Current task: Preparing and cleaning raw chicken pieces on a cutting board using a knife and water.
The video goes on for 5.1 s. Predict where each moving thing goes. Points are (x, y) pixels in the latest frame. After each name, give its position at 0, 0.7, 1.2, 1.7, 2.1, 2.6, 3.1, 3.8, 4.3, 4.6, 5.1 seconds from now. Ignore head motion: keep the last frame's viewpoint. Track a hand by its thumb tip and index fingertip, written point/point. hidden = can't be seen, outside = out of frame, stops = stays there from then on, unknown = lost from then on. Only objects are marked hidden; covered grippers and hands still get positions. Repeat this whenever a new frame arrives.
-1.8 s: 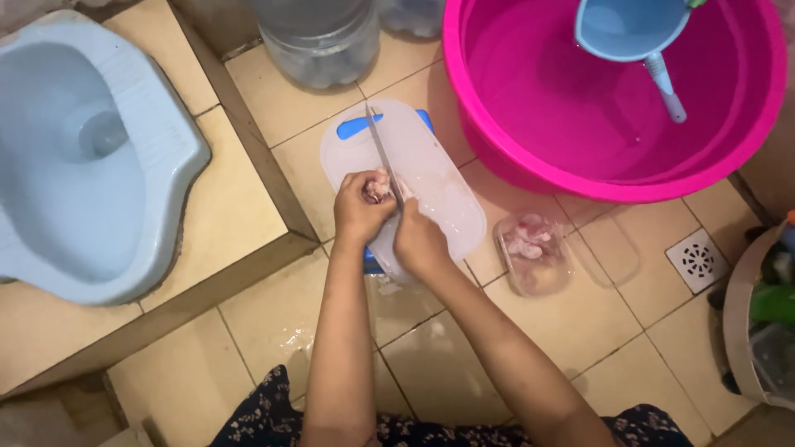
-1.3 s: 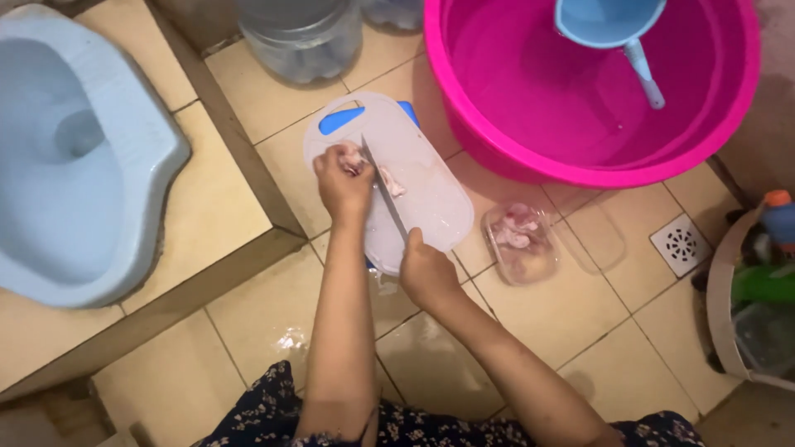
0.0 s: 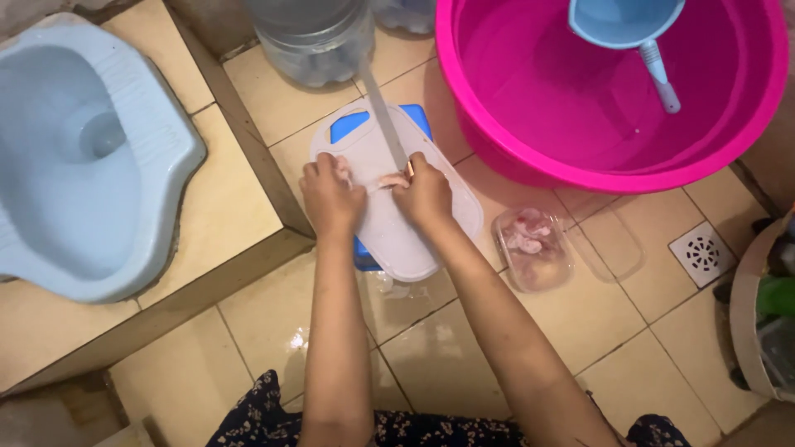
kitchen knife with brown handle: (395, 147) (424, 131) (411, 154) (397, 152) (392, 147) (398, 167) (398, 164) (386, 184) (384, 179) (372, 165) (381, 184)
small raw chicken piece: (393, 181) (415, 169) stops
larger raw chicken piece: (342, 170) (366, 165) (371, 159) (384, 176) (394, 168) (373, 181) (374, 184) (367, 178) stops
left hand: (352, 186)/(335, 163) (365, 172)/(357, 158) (374, 178)/(353, 151) (380, 184)/(373, 158) (382, 175)/(380, 148) (359, 180)/(355, 160) (365, 177)/(357, 170) (376, 178)/(368, 175) (377, 183)/(369, 177) stops
right hand: (397, 180)/(410, 171) (409, 176)/(429, 164) (412, 178)/(424, 176) (408, 184)/(411, 156) (407, 178)/(411, 168) (415, 216)/(429, 195) (409, 202)/(420, 188) (398, 221)/(407, 216) (394, 214)/(403, 209) (382, 206)/(391, 201) (385, 208)/(394, 205)

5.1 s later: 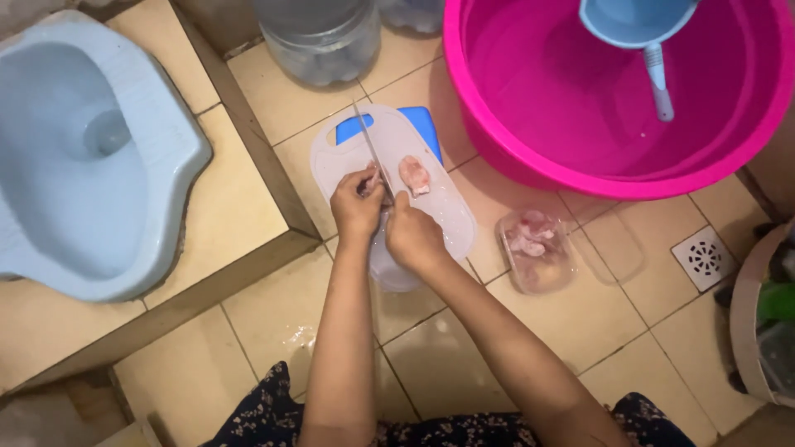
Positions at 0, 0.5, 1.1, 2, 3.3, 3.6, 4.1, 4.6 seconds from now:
kitchen knife with brown handle: (386, 184) (388, 185) (402, 205) (400, 202) stops
small raw chicken piece: (415, 175) (415, 175) (415, 175) (415, 175) (410, 169) (426, 167) (484, 191) (560, 241)
larger raw chicken piece: (373, 180) (375, 182) (363, 168) (354, 160) hidden hidden hidden (381, 183)
left hand: (380, 184)/(372, 172) (381, 187)/(373, 175) (361, 168)/(354, 160) (365, 158)/(350, 160) (396, 160)/(388, 146) (393, 167)/(394, 160) (421, 155)/(407, 149) (545, 235)/(535, 224)
right hand: (389, 207)/(399, 204) (395, 219)/(404, 213) (408, 228)/(419, 224) (405, 222)/(417, 220) (411, 181)/(412, 158) (431, 164)/(427, 158) (490, 185)/(480, 186) (558, 253)/(562, 249)

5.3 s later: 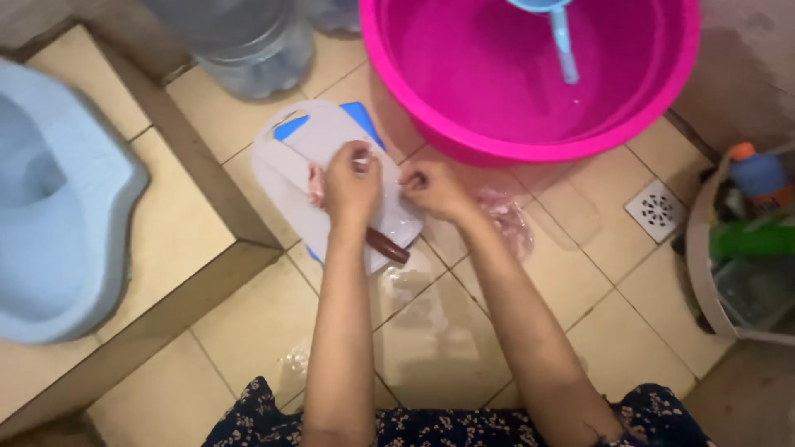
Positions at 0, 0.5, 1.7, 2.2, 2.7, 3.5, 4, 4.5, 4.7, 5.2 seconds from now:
clear plastic container of chicken: (504, 223) (504, 223) (468, 221) (436, 216) (429, 222) (433, 221) (422, 219) (425, 216) stops
left hand: (376, 157)/(367, 147) (288, 177)/(308, 179) (464, 249)/(458, 234) (423, 242)/(422, 216) (417, 233)/(416, 222) (428, 239)/(417, 215) (434, 243)/(431, 227) (420, 234)/(400, 219) (422, 242)/(408, 232) (417, 240)/(406, 233)
right hand: (404, 193)/(404, 183) (320, 190)/(327, 176) (464, 240)/(476, 196) (428, 234)/(432, 202) (430, 231)/(431, 200) (439, 237)/(427, 224) (441, 225)/(442, 222) (416, 234)/(418, 201) (413, 223)/(418, 190) (413, 220)/(417, 187)

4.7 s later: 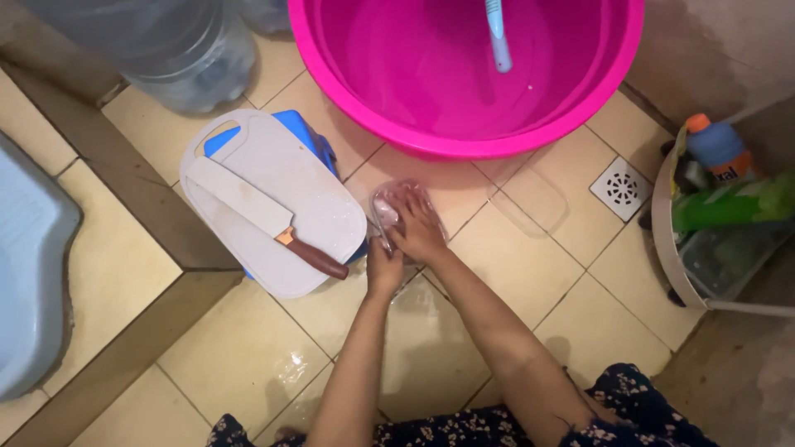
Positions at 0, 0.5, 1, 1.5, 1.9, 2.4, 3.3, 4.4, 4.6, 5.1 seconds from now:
clear plastic container of chicken: (405, 217) (404, 213) (393, 216) (415, 208) (428, 204) (436, 201) (401, 209) (412, 219) stops
light blue heart-shaped water dipper: (493, 9) (493, 9) (493, 9) (493, 9) (493, 9) (493, 9) (493, 9) (459, 19) (452, 37) (476, 90)
left hand: (399, 247)/(385, 237) (395, 244)/(384, 238) (401, 245)/(373, 225) (431, 229)/(406, 216) (460, 236)/(429, 195) (477, 228)/(444, 193) (387, 225)/(374, 209) (420, 258)/(415, 258) (428, 246)/(422, 235) (426, 229)/(410, 200)
right hand: (388, 228)/(390, 194) (388, 224)/(390, 191) (394, 223)/(394, 189) (408, 202)/(404, 187) (431, 197)/(407, 191) (458, 202)/(423, 182) (400, 197)/(394, 184) (499, 86)/(509, 67) (487, 117)/(496, 123) (526, 170)/(545, 168)

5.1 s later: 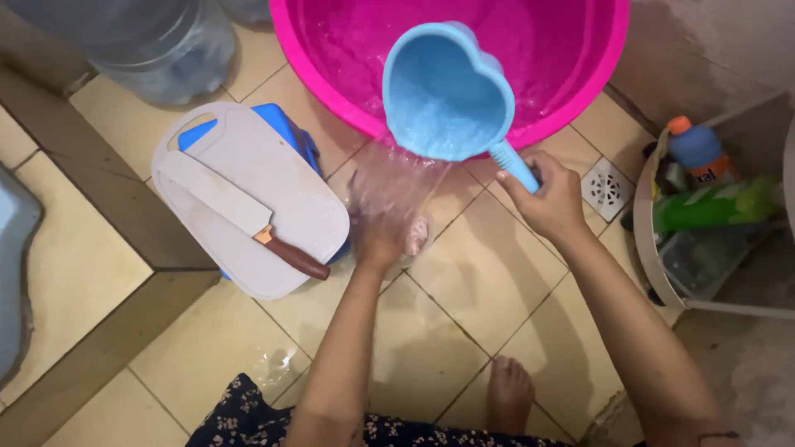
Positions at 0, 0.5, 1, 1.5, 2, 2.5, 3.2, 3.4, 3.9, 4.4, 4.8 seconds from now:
clear plastic container of chicken: (391, 223) (391, 223) (391, 223) (391, 223) (391, 223) (378, 227) (374, 231) (375, 235) (377, 235) (378, 209) (379, 222)
clear plastic lid: hidden hidden hidden hidden (555, 191) (499, 189) (420, 186) (390, 181) (381, 177) (356, 184) hidden
light blue heart-shaped water dipper: (448, 93) (449, 98) (454, 78) (464, 68) (444, 31) (444, 31) (444, 31) (444, 31) (444, 31) (444, 31) (422, 18)
left hand: (403, 232)/(387, 202) (402, 235)/(392, 235) (407, 226)/(390, 195) (411, 247)/(394, 207) (412, 234)/(407, 211) (408, 239)/(406, 224) (397, 253)/(396, 231) (391, 247)/(390, 230) (395, 279)/(381, 237) (403, 258)/(381, 201) (423, 244)/(413, 210)
right hand: (501, 176)/(521, 174) (511, 183)/(534, 176) (494, 169)/(503, 179) (489, 151)/(506, 151) (511, 221)/(527, 195) (452, 224)/(445, 199) (443, 189)/(445, 180) (413, 186)/(409, 178) (421, 191)/(420, 162) (408, 167)/(425, 165) (410, 82)/(461, 59)

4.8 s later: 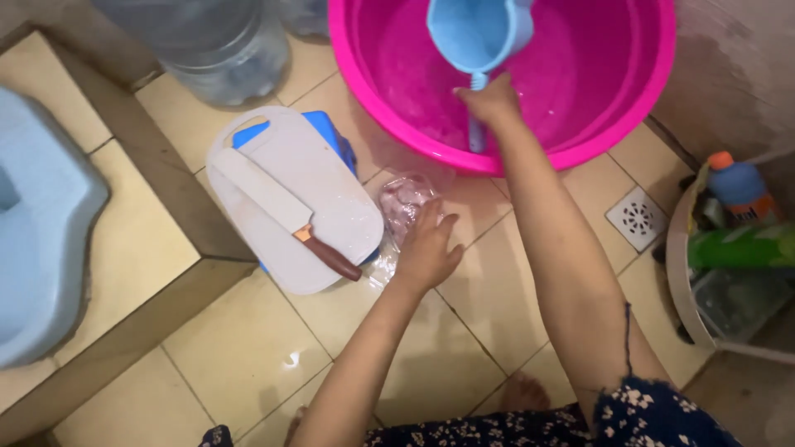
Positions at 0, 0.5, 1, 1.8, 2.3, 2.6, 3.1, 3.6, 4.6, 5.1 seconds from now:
kitchen knife with brown handle: (289, 212) (289, 212) (289, 212) (289, 212) (289, 212) (288, 221) (302, 213) (313, 219) (267, 194) (258, 224)
white plastic cutting board: (294, 200) (294, 200) (294, 200) (294, 200) (294, 200) (313, 202) (316, 202) (318, 210) (294, 182) (291, 205)
light blue heart-shaped water dipper: (479, 30) (437, 54) (334, 89) (293, 119) (333, 74) (480, 54) (387, 76) (296, 98) (364, 62) (380, 49)
left hand: (460, 251)/(453, 216) (318, 209)/(274, 191) (329, 210)/(286, 180) (327, 204)/(282, 175) (317, 203)/(276, 177) (287, 204)/(263, 193) (296, 191)/(275, 180) (304, 196)/(283, 194) (251, 160)/(249, 150) (235, 204)/(224, 189)
right hand: (457, 91)/(509, 72) (457, 109)/(466, 113) (390, 149)/(401, 139) (367, 183)/(389, 152) (390, 151)/(411, 124) (496, 117)/(519, 82) (441, 131)/(456, 119) (374, 154)/(394, 124) (413, 132)/(428, 109) (427, 112)/(433, 105)

